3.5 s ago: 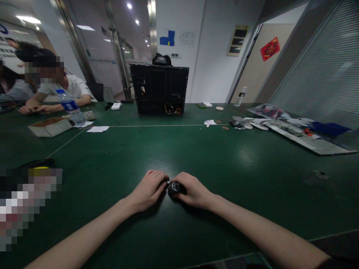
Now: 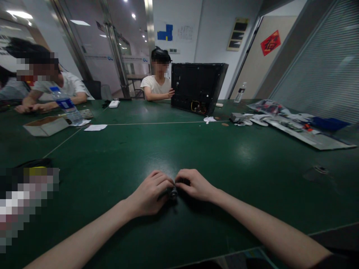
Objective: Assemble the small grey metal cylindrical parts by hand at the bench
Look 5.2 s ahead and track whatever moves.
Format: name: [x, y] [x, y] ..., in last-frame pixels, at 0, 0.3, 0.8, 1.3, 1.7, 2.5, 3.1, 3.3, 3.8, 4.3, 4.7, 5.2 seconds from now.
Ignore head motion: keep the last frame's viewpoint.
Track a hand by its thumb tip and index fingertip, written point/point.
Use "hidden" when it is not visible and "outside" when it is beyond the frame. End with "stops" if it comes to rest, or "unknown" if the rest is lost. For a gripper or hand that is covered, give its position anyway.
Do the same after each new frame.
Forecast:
small grey metal cylinder: [173, 193] [172, 192] [172, 192] [171, 187] [171, 184] [169, 181] [171, 181] [176, 172] [245, 159] [277, 153] stops
left hand: [168, 195]/[175, 190] [167, 194]/[175, 188] [168, 194]/[174, 187] [168, 193]/[172, 185] [169, 190]/[172, 183] [169, 188]/[171, 179] [167, 184]/[167, 174] [165, 179]/[166, 171] [170, 184]/[169, 173] [170, 185]/[170, 174] [168, 184]/[170, 176] [167, 184]/[170, 178]
right hand: [177, 185]/[176, 186] [177, 184]/[176, 186] [176, 184]/[176, 185] [176, 183]/[174, 185] [176, 180]/[173, 178] [179, 187]/[175, 183] [170, 189]/[166, 176] [174, 178]/[173, 169] unknown

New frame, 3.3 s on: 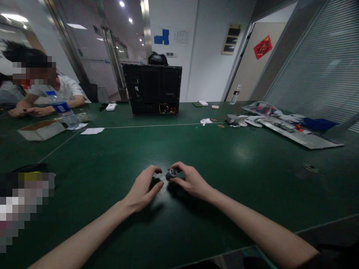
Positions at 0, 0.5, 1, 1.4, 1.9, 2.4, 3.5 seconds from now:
small grey metal cylinder: [172, 174] [233, 161] [270, 153] stops
tiny metal fitting: hidden [174, 187] [174, 187] [174, 187] [171, 186] [172, 176] [176, 169]
left hand: [162, 182]/[163, 174] [166, 186]/[166, 175] [166, 187]/[167, 176] [164, 186]/[167, 178] stops

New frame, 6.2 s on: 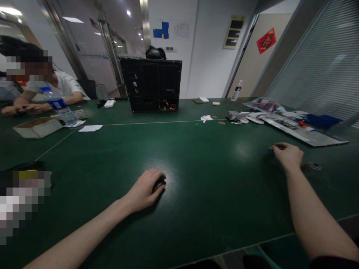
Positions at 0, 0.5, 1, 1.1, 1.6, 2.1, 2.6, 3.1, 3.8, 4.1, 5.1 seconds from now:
larger grey metal cylinder: [311, 168] [294, 163] [277, 158] [254, 153] [167, 187] [166, 186] [166, 184] [167, 184] [168, 184] [166, 184] [165, 186]
left hand: [164, 186]/[167, 181] [164, 186]/[167, 182] [163, 187]/[166, 183] [164, 187]/[166, 183] [161, 183]/[166, 180] [167, 193]/[166, 183] [165, 189]/[165, 185] [166, 190]/[167, 184] [167, 194]/[166, 185] [168, 196]/[166, 184] [165, 195]/[166, 185]
right hand: [274, 147]/[275, 147] [283, 149]/[295, 146] [276, 160]/[277, 153] [255, 156]/[253, 147] [176, 193]/[159, 172] [168, 197]/[164, 171] [171, 194]/[165, 181] [169, 179]/[167, 173] [170, 173]/[168, 173] [168, 181]/[166, 172] [169, 196]/[164, 181]

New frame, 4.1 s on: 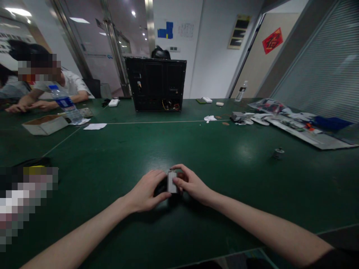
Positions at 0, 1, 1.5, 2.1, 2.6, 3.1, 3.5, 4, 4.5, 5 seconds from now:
left hand: [172, 194]/[170, 183] [169, 193]/[171, 183] [169, 193]/[171, 182] [172, 199]/[171, 180] [171, 190]/[170, 180] [169, 188]/[170, 181] [172, 197]/[170, 178] [169, 190]/[172, 170] [169, 190]/[168, 173] [170, 194]/[170, 175]
right hand: [173, 179]/[171, 171] [173, 195]/[169, 179] [173, 192]/[167, 177] [173, 180]/[170, 173] [175, 171]/[172, 171] [174, 175]/[172, 170] [173, 179]/[172, 169] [174, 177]/[169, 169] [173, 196]/[168, 171] [174, 197]/[170, 171]

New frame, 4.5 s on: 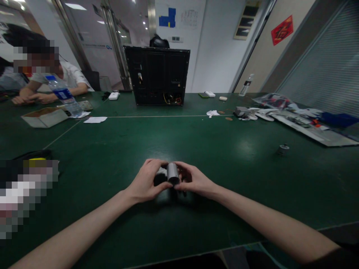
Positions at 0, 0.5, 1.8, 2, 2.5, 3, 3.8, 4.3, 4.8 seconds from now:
larger grey metal cylinder: [173, 173] [173, 177] [175, 180] [171, 177] [172, 175] [172, 177] [187, 157] [321, 167] hidden
tiny metal fitting: hidden hidden [179, 170] [179, 168] hidden hidden hidden [181, 177] [181, 177]
left hand: [170, 184]/[170, 167] [172, 188]/[172, 169] [175, 190]/[175, 179] [173, 186]/[173, 176] [171, 183]/[171, 175] [167, 175]/[165, 164] [162, 168]/[166, 163] [165, 170]/[169, 165] [165, 171]/[170, 166]
right hand: [175, 191]/[170, 165] [176, 192]/[172, 165] [180, 172]/[179, 172] [182, 169]/[179, 169] [184, 177]/[172, 166] [175, 187]/[166, 166] [182, 167]/[179, 156] [307, 162]/[320, 168] [298, 156]/[305, 151]

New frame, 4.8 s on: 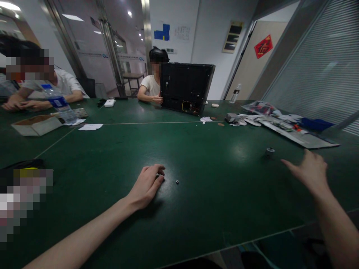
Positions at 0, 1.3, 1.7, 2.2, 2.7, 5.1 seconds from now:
tiny metal fitting: [177, 182] [172, 169] [172, 168] [175, 165] [173, 173] hidden
left hand: [163, 176]/[167, 171] [168, 184]/[168, 181] stops
right hand: [282, 158]/[287, 154] [175, 170]/[174, 167] [175, 167]/[173, 170] [176, 168]/[176, 172] [174, 174]/[172, 172] unknown

